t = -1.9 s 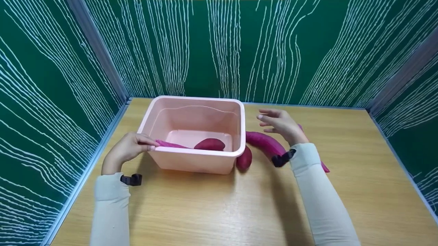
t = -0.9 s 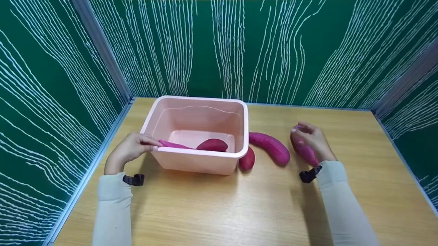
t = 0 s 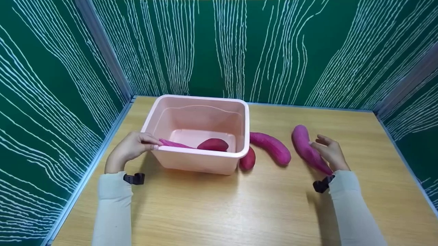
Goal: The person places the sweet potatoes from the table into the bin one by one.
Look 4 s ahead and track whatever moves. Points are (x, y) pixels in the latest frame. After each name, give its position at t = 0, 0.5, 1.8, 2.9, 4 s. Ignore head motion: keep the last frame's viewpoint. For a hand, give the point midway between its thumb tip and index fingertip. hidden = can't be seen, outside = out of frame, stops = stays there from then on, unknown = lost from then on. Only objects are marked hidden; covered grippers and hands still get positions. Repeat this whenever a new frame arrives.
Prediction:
right hand: (322, 137) (320, 144) (316, 147) (317, 147) (315, 143)

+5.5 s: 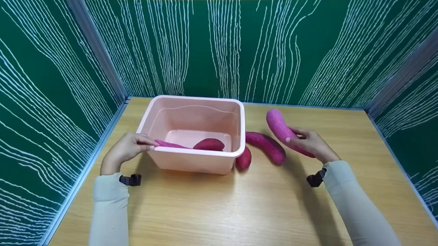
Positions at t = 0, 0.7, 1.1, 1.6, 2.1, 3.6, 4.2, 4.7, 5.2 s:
plump pink-purple sweet potato: (285, 135) (282, 132) (278, 129) (273, 125) (268, 121) (249, 115) (240, 114) (233, 114) (227, 113)
right hand: (296, 132) (293, 130) (289, 128) (286, 124) (281, 119) (260, 113) (251, 112) (245, 112) (239, 111)

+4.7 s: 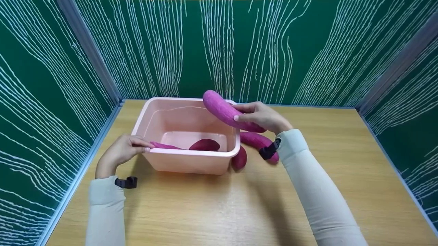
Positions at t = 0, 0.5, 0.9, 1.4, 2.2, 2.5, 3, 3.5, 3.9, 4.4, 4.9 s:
plump pink-purple sweet potato: (228, 113) (222, 113) (216, 113) (209, 113) (201, 112) (199, 113) (199, 113) (200, 139) stops
right hand: (240, 112) (234, 111) (227, 110) (220, 111) (210, 110) (209, 111) (209, 111) (213, 110) (213, 113) (214, 113) (216, 110)

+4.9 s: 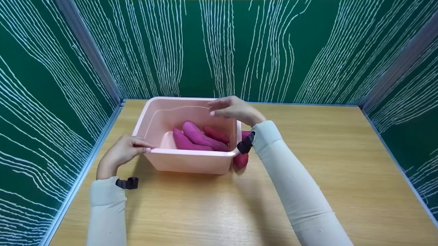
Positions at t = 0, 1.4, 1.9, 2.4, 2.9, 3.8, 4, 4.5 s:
long pointed magenta sweet potato: (246, 135) (246, 135) (246, 135) (246, 135) (246, 135) (246, 135) (246, 135) (265, 142)
right hand: (217, 110) (242, 108) (253, 110) (263, 113) (271, 120) (278, 133) (278, 136) (277, 140)

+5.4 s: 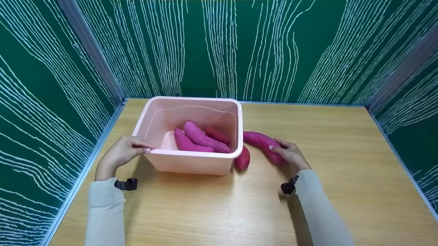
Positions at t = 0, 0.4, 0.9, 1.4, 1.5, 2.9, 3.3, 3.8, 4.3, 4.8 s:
long pointed magenta sweet potato: (266, 143) (266, 143) (266, 143) (266, 143) (266, 143) (266, 141) (267, 137) (267, 131) (268, 126) (267, 122)
right hand: (280, 141) (280, 141) (281, 141) (281, 142) (281, 142) (284, 141) (287, 138) (289, 133) (290, 129) (291, 126)

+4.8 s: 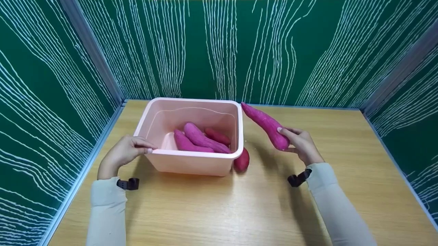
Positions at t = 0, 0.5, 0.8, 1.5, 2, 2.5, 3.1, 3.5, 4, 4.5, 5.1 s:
long pointed magenta sweet potato: (267, 124) (266, 119) (265, 116) (255, 110) (247, 107) (241, 106) (233, 104) (227, 103) (219, 104) (212, 107) (206, 111)
right hand: (289, 127) (289, 122) (288, 119) (277, 112) (270, 109) (262, 108) (254, 107) (249, 106) (241, 107) (235, 110) (227, 113)

